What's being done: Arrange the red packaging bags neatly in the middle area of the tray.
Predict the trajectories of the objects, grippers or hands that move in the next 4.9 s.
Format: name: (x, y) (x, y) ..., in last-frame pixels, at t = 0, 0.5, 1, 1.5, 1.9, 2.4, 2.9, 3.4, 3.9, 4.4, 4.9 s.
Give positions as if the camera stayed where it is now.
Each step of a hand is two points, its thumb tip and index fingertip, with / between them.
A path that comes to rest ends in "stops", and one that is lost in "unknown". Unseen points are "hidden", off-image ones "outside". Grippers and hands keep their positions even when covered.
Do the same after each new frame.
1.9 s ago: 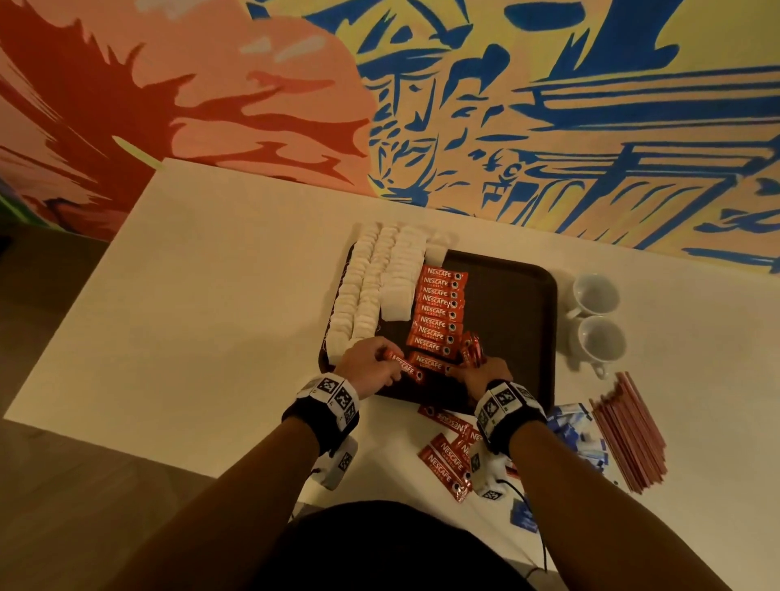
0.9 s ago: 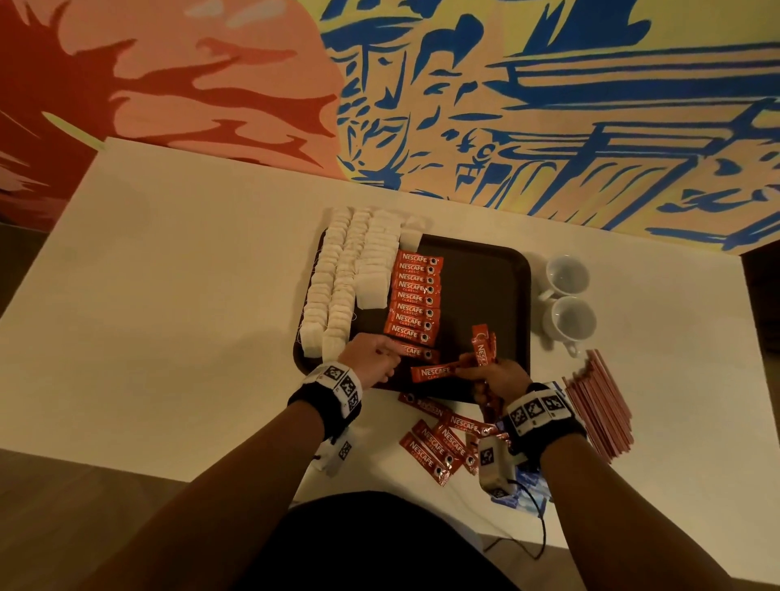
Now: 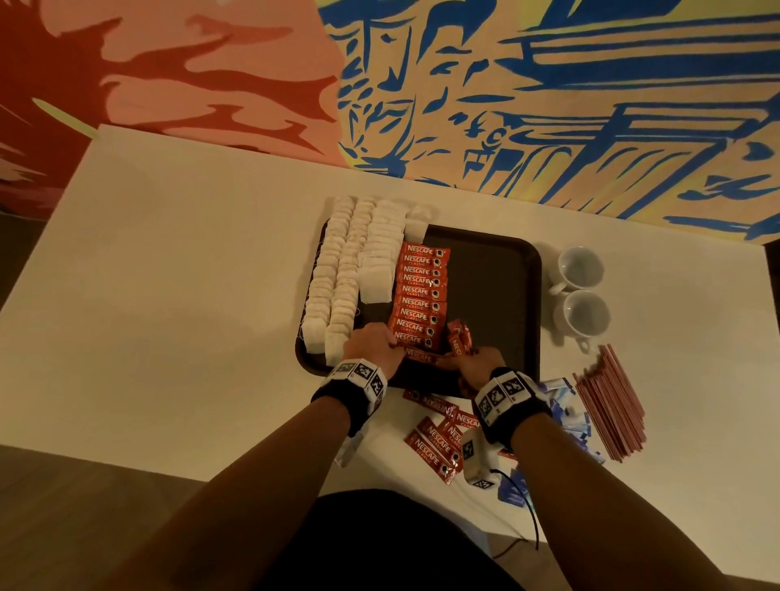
bunch of red Nescafe sachets: (461, 340) (455, 333) (454, 331) (462, 325) (450, 335) (451, 340) (492, 331) (554, 382) (609, 397) (526, 341) (514, 356)
red Nescafe sachet: hidden hidden hidden hidden hidden hidden hidden (517, 374) (505, 401) (447, 365) (401, 352)
left hand: (402, 343)/(393, 342) (391, 347)/(376, 332) (395, 340)/(383, 336) (390, 341)/(382, 333) (380, 333)/(374, 329) (384, 339)/(376, 335) (463, 319)/(457, 316) (516, 376)/(508, 350) (457, 404)/(460, 395) (447, 379)/(453, 346) (397, 354)/(396, 333)
right hand: (439, 363)/(448, 363) (433, 350)/(451, 345) (433, 348)/(453, 346) (444, 343)/(458, 340) (432, 358)/(447, 356) (431, 361)/(444, 360) (460, 345)/(476, 358) (505, 406)/(508, 397) (557, 409)/(553, 391) (482, 360)/(488, 354) (498, 334)/(485, 344)

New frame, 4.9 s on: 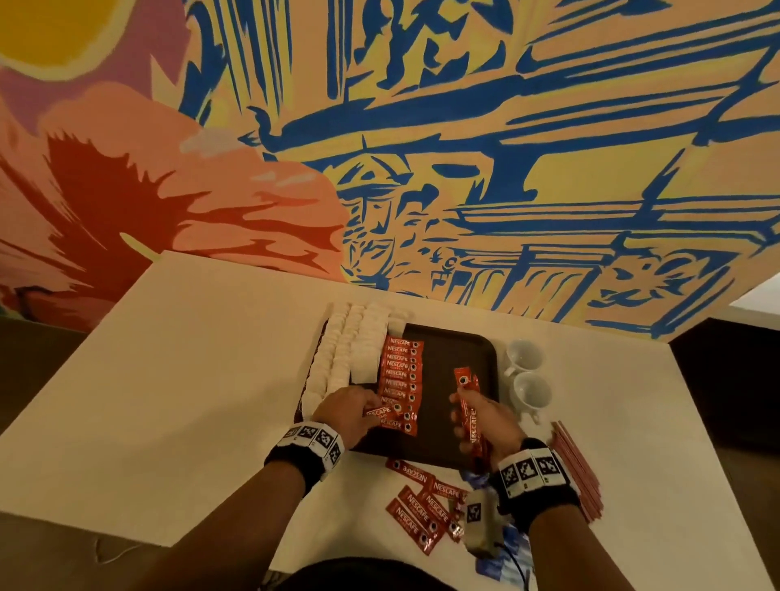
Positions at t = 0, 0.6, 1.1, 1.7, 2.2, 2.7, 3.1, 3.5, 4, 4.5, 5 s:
bunch of red Nescafe sachets: (469, 408) (474, 412) (466, 406) (493, 411) (505, 417) (498, 412) (492, 393) (494, 379) (477, 392) (478, 397) (491, 380)
red Nescafe sachet: (384, 412) (396, 423) (398, 423) hidden hidden hidden hidden hidden hidden hidden hidden
red Nescafe sachet: hidden hidden hidden (476, 407) (461, 432) (444, 409) (440, 389) (407, 376) (403, 413) (402, 427) hidden
red Nescafe sachet: hidden hidden hidden hidden hidden hidden hidden hidden hidden (457, 383) (460, 365)
left hand: (381, 412)/(380, 397) (391, 439)/(393, 420) (391, 425)/(391, 405) (460, 420)/(460, 420) (444, 437)/(446, 436) (420, 393)/(423, 389) (438, 396)/(443, 373) (399, 379)/(401, 366) (390, 418)/(393, 402) (393, 435)/(393, 415) (426, 371)/(427, 371)
right hand: (455, 390)/(448, 402) (462, 395)/(459, 405) (453, 391)/(448, 398) (476, 387)/(466, 399) (476, 408)/(469, 412) (472, 408)/(475, 412) (465, 384)/(465, 391) (476, 358)/(476, 381) (470, 376)/(459, 387) (460, 380)/(456, 387) (467, 360)/(462, 365)

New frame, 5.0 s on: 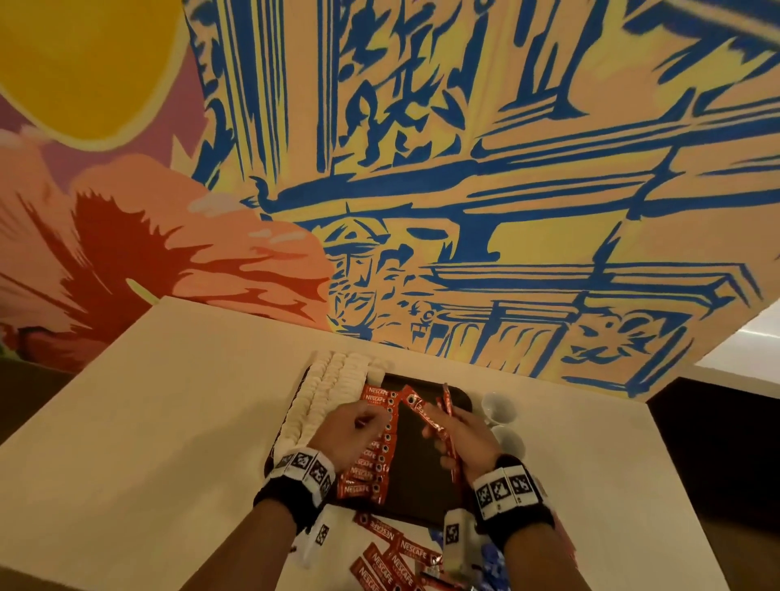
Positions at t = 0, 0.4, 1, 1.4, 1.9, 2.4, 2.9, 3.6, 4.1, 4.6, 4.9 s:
bunch of red Nescafe sachets: (450, 426) (429, 438) (453, 442) (427, 427) (425, 423) (442, 418) (446, 411) (458, 416) (456, 445) (417, 460) (412, 464)
red Nescafe sachet: (422, 411) (404, 435) (403, 428) (366, 388) (384, 376) (368, 353) (400, 371) (389, 382) (371, 382) (354, 425) (365, 449)
red Nescafe sachet: hidden hidden hidden hidden (410, 411) (405, 373) (417, 385) (421, 395) (405, 426) (372, 463) (366, 470)
left hand: (389, 416)/(391, 416) (406, 407)/(400, 405) (391, 427)/(405, 421) (352, 398)/(363, 393) (381, 392)/(397, 395) (380, 372)/(379, 368) (399, 393)/(408, 390) (400, 397)/(400, 395) (364, 397)/(381, 394) (346, 431)/(348, 423) (353, 451)/(354, 443)
right hand: (427, 405)/(425, 411) (402, 437)/(405, 442) (429, 406)/(420, 415) (417, 416)/(403, 408) (408, 389)/(400, 402) (444, 387)/(430, 396) (438, 362)/(424, 379) (429, 388)/(432, 389) (427, 423)/(426, 430) (395, 478)/(398, 475) (387, 479)/(388, 477)

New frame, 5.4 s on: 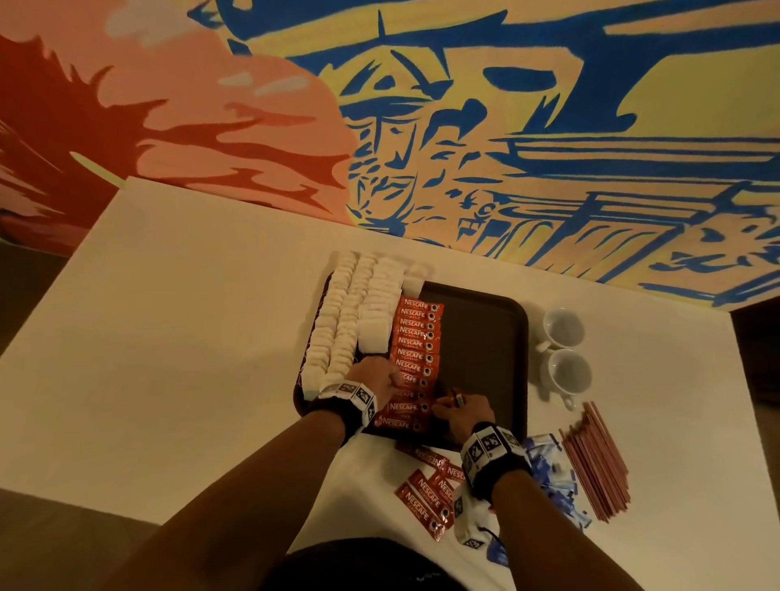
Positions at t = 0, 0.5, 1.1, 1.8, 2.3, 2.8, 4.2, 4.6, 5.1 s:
bunch of red Nescafe sachets: (458, 400) (464, 399) (474, 397) (491, 429) (503, 434) (525, 451) (518, 450) (512, 422) hidden
red Nescafe sachet: hidden hidden hidden (477, 413) (482, 427) (479, 393) (443, 341) (414, 343) (406, 359)
red Nescafe sachet: hidden hidden hidden hidden hidden hidden (438, 369) (450, 368) (416, 389)
left hand: (395, 387)/(402, 386) (382, 383)/(400, 384) (432, 370)/(436, 364) (488, 429)/(477, 429) (479, 437)/(465, 442) (462, 427)/(466, 397) (423, 329)/(421, 333) (399, 339)/(402, 337) (392, 355)/(397, 353)
right hand: (434, 408)/(435, 409) (437, 416)/(439, 419) (474, 369)/(451, 373) (498, 377)/(457, 380) (505, 398)/(481, 382) (525, 386)/(499, 384) (462, 383)/(452, 387) (482, 369)/(471, 368) (436, 386)/(441, 379)

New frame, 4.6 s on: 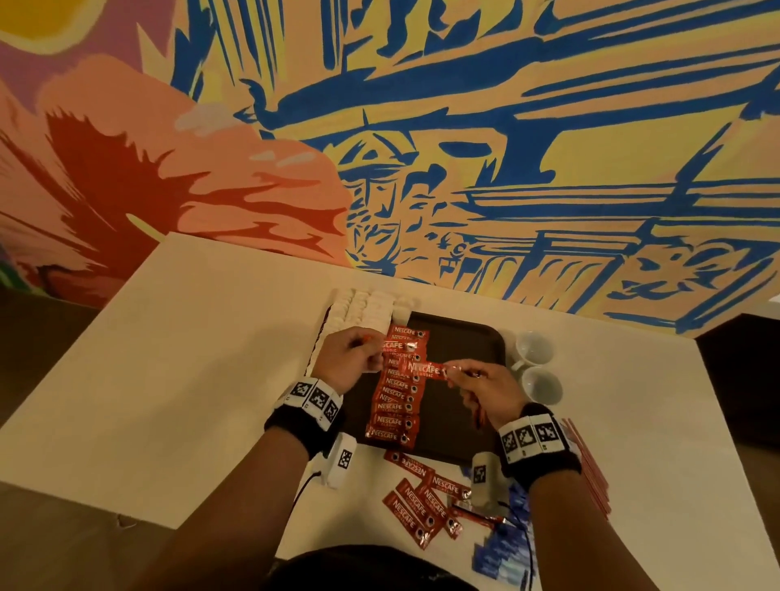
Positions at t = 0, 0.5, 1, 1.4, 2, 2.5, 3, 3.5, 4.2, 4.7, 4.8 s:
red Nescafe sachet: (394, 346) (392, 371) (399, 387) (401, 387) hidden hidden hidden hidden hidden hidden hidden
red Nescafe sachet: (425, 369) (402, 400) (403, 401) (405, 401) hidden hidden hidden hidden hidden hidden hidden
red Nescafe sachet: hidden hidden hidden hidden (472, 388) (458, 386) (490, 433) (460, 439) (420, 380) (406, 388) (408, 390)
red Nescafe sachet: (406, 519) (406, 519) (406, 519) (406, 519) (406, 519) (406, 519) (406, 519) (410, 521) (383, 462) (406, 359) (412, 365)
left hand: (381, 342)/(384, 341) (380, 368)/(385, 366) (388, 377)/(396, 380) (388, 381)/(396, 378) (451, 404)/(452, 391) (444, 412)/(450, 409) (410, 468)/(413, 464) (396, 514)/(406, 490) (374, 461)/(372, 457) (397, 364)/(396, 352) (400, 366)/(403, 357)
right hand: (451, 369)/(443, 368) (420, 397)/(424, 390) (418, 398)/(426, 398) (419, 399)/(427, 397) (497, 353)/(455, 346) (481, 382)/(461, 373) (484, 437)/(473, 444) (469, 468)/(455, 459) (437, 388)/(434, 375) (424, 385)/(426, 376) (425, 386)/(427, 377)

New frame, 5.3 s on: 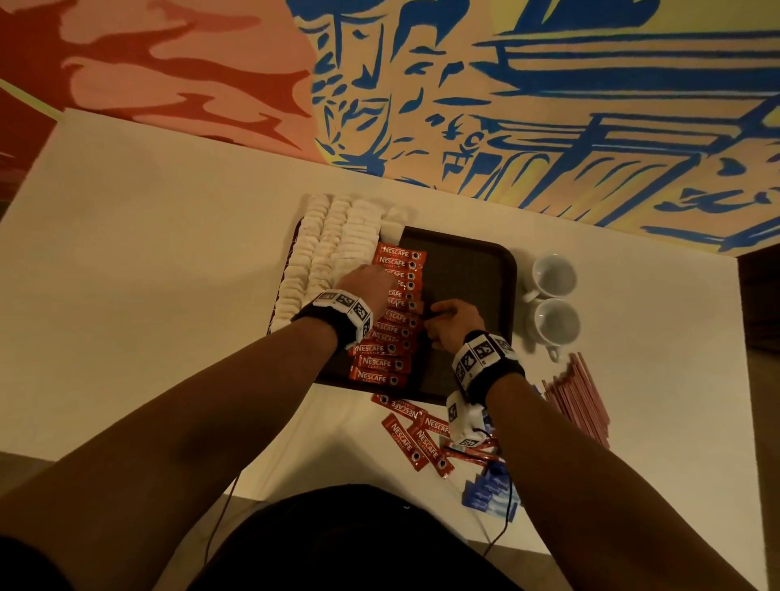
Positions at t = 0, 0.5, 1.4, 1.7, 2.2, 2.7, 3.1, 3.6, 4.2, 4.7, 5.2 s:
red Nescafe sachet: (399, 299) (400, 327) hidden hidden hidden hidden hidden hidden hidden hidden hidden
small bunch of red Nescafe sachets: (402, 429) (402, 429) (386, 422) (377, 422) (369, 421) (368, 415) (364, 400) (390, 387) (422, 366) (393, 365) (403, 365)
handful of red Nescafe sachets: (453, 445) (453, 445) (437, 445) (431, 447) (431, 432) (425, 432) (419, 433) (434, 379) (492, 413) (551, 370) (549, 352)
left hand: (384, 296)/(395, 284) (412, 383)/(423, 365) (387, 440)/(395, 414) (382, 437)/(388, 411) (370, 435)/(380, 415) (375, 420)/(366, 417) (379, 405)/(369, 385) (397, 384)/(386, 390) (434, 373)/(434, 363) (403, 360)/(418, 363) (463, 397)/(457, 380)
right hand: (425, 324)/(433, 310) (458, 389)/(460, 368) (446, 440)/(447, 416) (440, 441)/(443, 430) (433, 434)/(427, 413) (421, 419)/(433, 418) (414, 452)/(426, 410) (425, 396)/(424, 386) (457, 409)/(443, 419) (496, 410)/(492, 380) (490, 388)/(488, 365)

